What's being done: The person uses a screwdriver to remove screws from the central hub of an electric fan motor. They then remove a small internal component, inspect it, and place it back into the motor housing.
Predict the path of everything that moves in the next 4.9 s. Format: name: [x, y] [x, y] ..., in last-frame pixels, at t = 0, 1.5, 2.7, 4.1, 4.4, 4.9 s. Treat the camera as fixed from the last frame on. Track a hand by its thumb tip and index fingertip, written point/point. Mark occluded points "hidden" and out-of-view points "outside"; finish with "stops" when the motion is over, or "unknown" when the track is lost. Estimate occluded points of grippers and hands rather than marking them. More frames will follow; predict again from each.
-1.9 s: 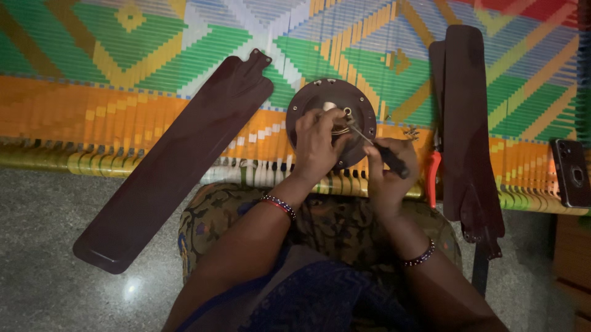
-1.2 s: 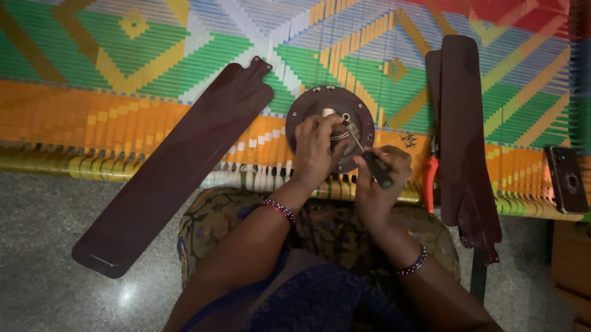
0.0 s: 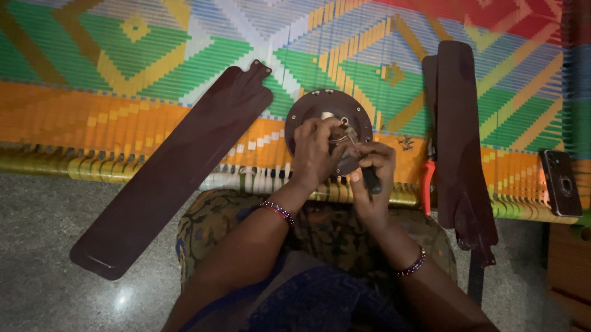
black-handled screwdriver: [366, 166] [373, 151] [370, 150] [370, 146] [371, 145] [377, 144]
left hand: [345, 144]/[338, 121] [336, 137]/[339, 122] [339, 141]/[336, 135] stops
right hand: [354, 173]/[363, 164] [376, 158]/[391, 144] [376, 162]/[380, 162] [379, 157]/[382, 158] [385, 157]/[386, 155] [390, 157]/[392, 157]

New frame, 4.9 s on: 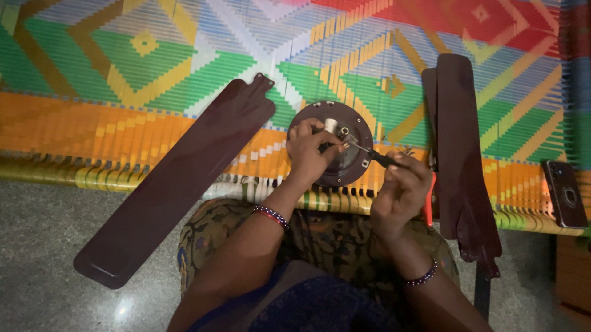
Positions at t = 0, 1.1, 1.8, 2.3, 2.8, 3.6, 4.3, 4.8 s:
black-handled screwdriver: [378, 157] [390, 161] [386, 160] [387, 160] [385, 160] [387, 159] [384, 158] [382, 156]
right hand: [391, 170]/[393, 170] [408, 169]/[418, 163] [403, 166]/[415, 164] [400, 166]/[415, 164] [399, 166]/[414, 164] [401, 165]/[415, 164] [394, 164]/[407, 154] [401, 168]/[402, 159]

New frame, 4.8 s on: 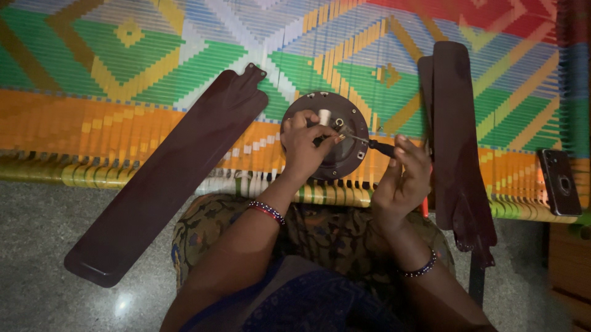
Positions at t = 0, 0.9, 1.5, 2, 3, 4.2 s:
right hand: [396, 157]/[397, 148] [389, 159]/[390, 152] [390, 158]/[389, 151] [394, 159]/[394, 152] [386, 159]/[387, 158] [381, 161]/[379, 158]

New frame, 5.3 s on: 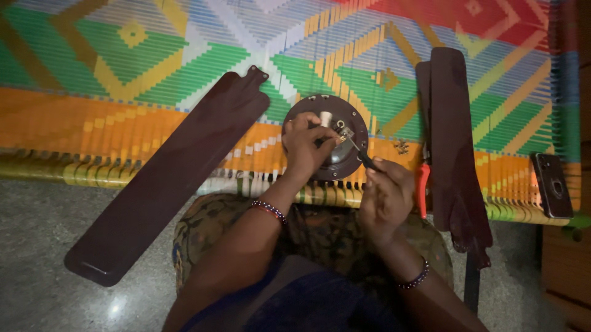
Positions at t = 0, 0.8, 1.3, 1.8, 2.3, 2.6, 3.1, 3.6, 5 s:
black-handled screwdriver: [365, 160] [368, 156] [367, 156] [367, 155] [371, 154] [372, 156] [377, 156] stops
right hand: [369, 172]/[370, 170] [375, 171]/[378, 173] [372, 172]/[376, 171] [379, 168]/[378, 168] [386, 168]/[384, 167] [381, 166]/[383, 169] [390, 167]/[394, 167] stops

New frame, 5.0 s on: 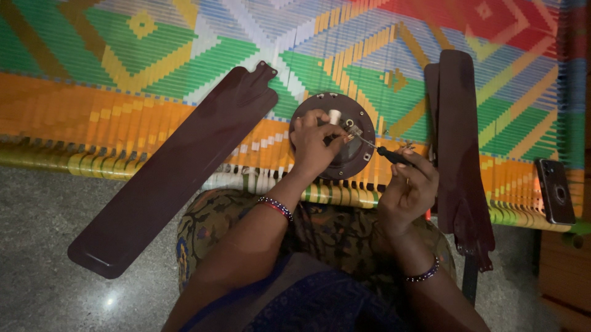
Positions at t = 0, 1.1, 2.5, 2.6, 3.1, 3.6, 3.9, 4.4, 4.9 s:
right hand: [396, 164]/[399, 166] [373, 170]/[384, 170] [380, 166]/[393, 173] [386, 165]/[394, 169] [390, 163]/[391, 169] [387, 164]/[393, 168] [386, 167]/[390, 163] [383, 167]/[388, 165] [390, 166]/[387, 162]

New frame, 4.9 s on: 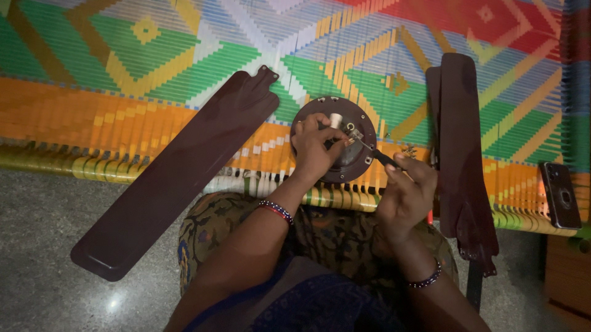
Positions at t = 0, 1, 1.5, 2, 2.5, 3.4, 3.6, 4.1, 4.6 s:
black-handled screwdriver: [380, 156] [384, 155] [381, 156] [381, 156] [382, 157] [382, 159] [382, 157] [396, 154] [390, 155]
right hand: [391, 170]/[388, 166] [405, 170]/[401, 166] [394, 168]/[393, 169] [395, 170]/[395, 167] [396, 169]/[398, 167] [388, 169]/[395, 172] [391, 169]/[396, 167] [410, 166]/[417, 164] [399, 164]/[407, 164]

